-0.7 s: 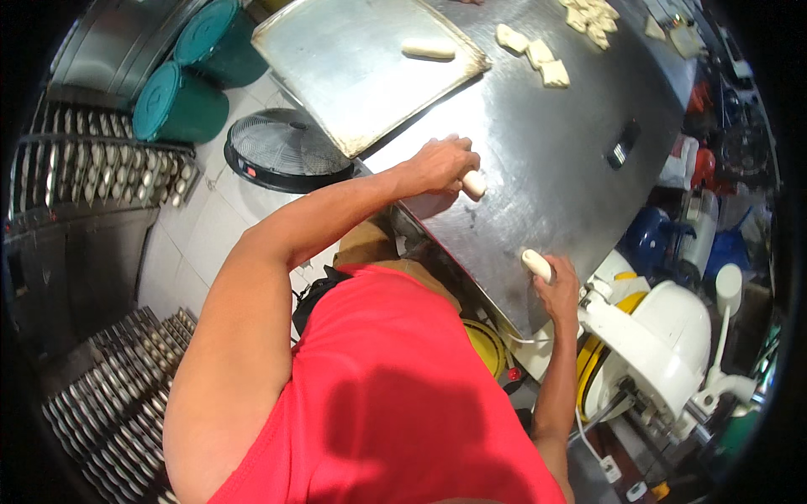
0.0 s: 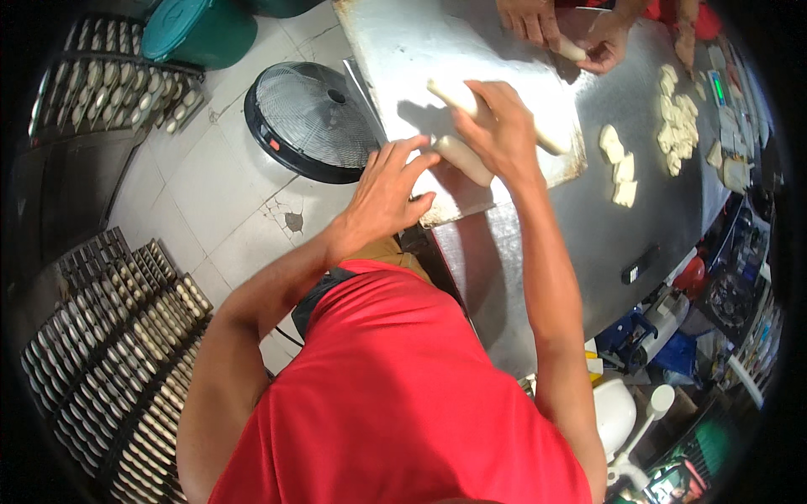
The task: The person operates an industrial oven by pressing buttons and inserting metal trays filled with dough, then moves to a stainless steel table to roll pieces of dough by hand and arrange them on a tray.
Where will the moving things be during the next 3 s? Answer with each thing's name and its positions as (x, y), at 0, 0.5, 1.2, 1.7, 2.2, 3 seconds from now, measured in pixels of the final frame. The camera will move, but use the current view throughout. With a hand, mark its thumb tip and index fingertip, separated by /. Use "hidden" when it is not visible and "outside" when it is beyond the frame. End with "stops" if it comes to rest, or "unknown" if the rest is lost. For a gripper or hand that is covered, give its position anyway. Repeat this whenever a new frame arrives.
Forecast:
rolled dough log: (455, 98) (435, 75) stops
piece of dough: (612, 142) (612, 142) (575, 234) (552, 254) (515, 243) hidden
piece of dough: (624, 193) (624, 193) (560, 317) (564, 289) (554, 320) hidden
left hand: (426, 193)/(437, 155) (456, 217)/(473, 193) (563, 228)/(574, 221) (552, 260)/(572, 227) (551, 250)/(569, 226) (529, 272)/(552, 249)
right hand: (465, 116)/(473, 90) (595, 164)/(613, 151) (554, 318)/(568, 306) (558, 282)/(586, 266) (571, 297)/(598, 295) (544, 292)/(568, 284)

